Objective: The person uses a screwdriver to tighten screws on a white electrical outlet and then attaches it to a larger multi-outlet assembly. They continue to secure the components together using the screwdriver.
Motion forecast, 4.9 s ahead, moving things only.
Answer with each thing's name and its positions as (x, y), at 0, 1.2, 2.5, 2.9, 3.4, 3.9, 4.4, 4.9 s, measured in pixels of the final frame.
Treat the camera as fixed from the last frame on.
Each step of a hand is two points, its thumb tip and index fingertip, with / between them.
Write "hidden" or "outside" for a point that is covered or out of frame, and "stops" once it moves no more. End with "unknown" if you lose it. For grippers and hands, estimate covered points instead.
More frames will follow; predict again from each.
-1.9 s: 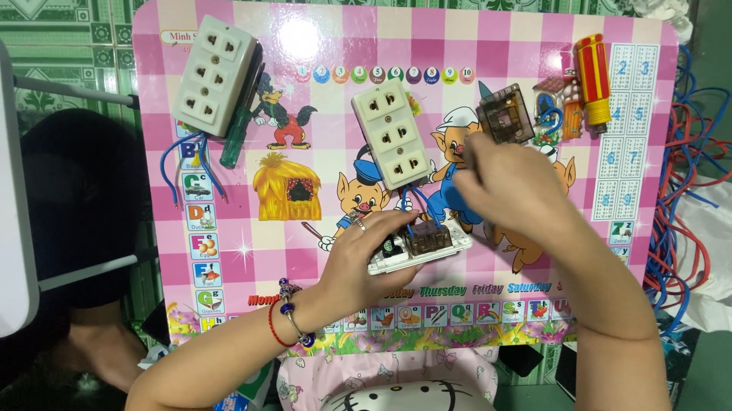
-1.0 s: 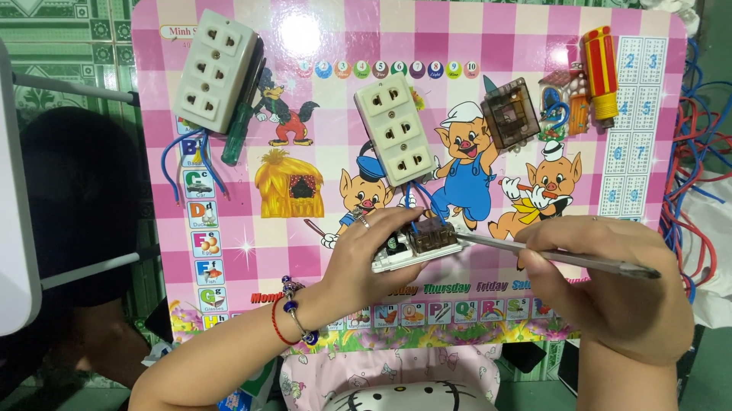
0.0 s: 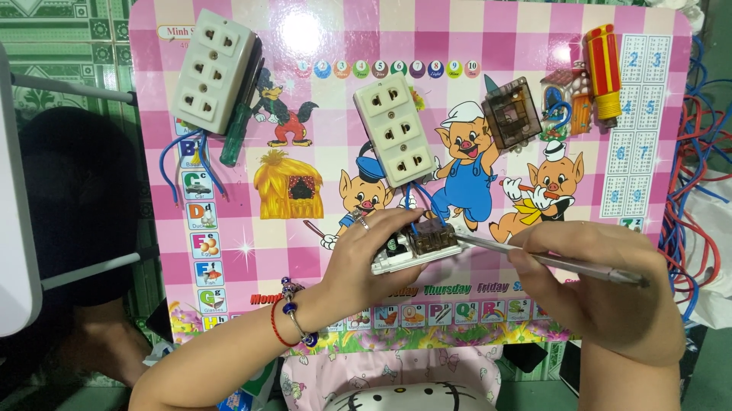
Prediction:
long silver screwdriver: (551, 259) (537, 272) (533, 284) (539, 298) (557, 296) (539, 292) (530, 286) (529, 271)
right hand: (519, 263)/(531, 258) (490, 275)/(494, 264) (501, 275)/(478, 261) (506, 278)/(468, 262) (518, 279)/(483, 265) (503, 279)/(474, 264) (486, 293)/(474, 268) (480, 275)/(486, 263)

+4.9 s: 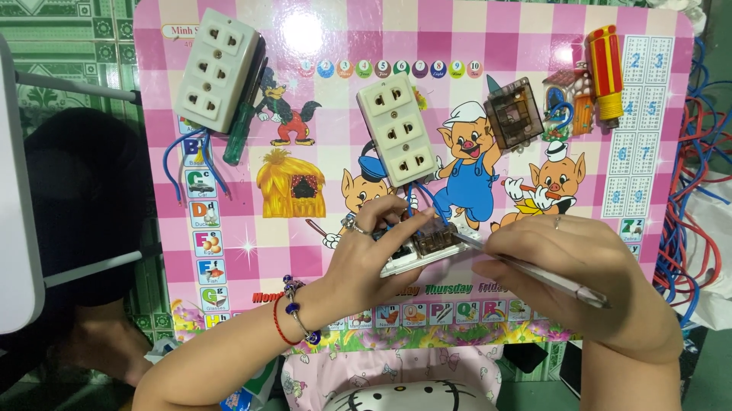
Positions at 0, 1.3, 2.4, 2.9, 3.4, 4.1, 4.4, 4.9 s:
long silver screwdriver: (531, 269) (528, 278) (551, 295) (540, 293) (550, 288) (540, 288) (549, 289) (529, 293)
left hand: (423, 262)/(429, 214) (406, 270)/(440, 219) stops
right hand: (482, 273)/(488, 261) (472, 280)/(483, 262) (561, 315)/(524, 284) (507, 300)/(504, 275) (524, 314)/(548, 287) (496, 303)/(514, 278) (549, 301)/(511, 279) (472, 269)/(486, 246)

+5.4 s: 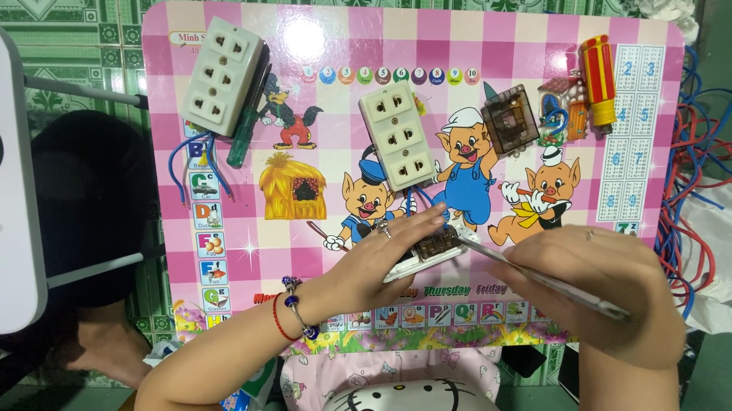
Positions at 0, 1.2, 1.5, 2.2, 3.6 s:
long silver screwdriver: (542, 277) (542, 277) (533, 292) (537, 290) (532, 286)
right hand: (500, 279)/(499, 269) (514, 278)/(505, 272) (500, 282)/(478, 274) (494, 286)/(483, 269) (504, 284)/(489, 280)

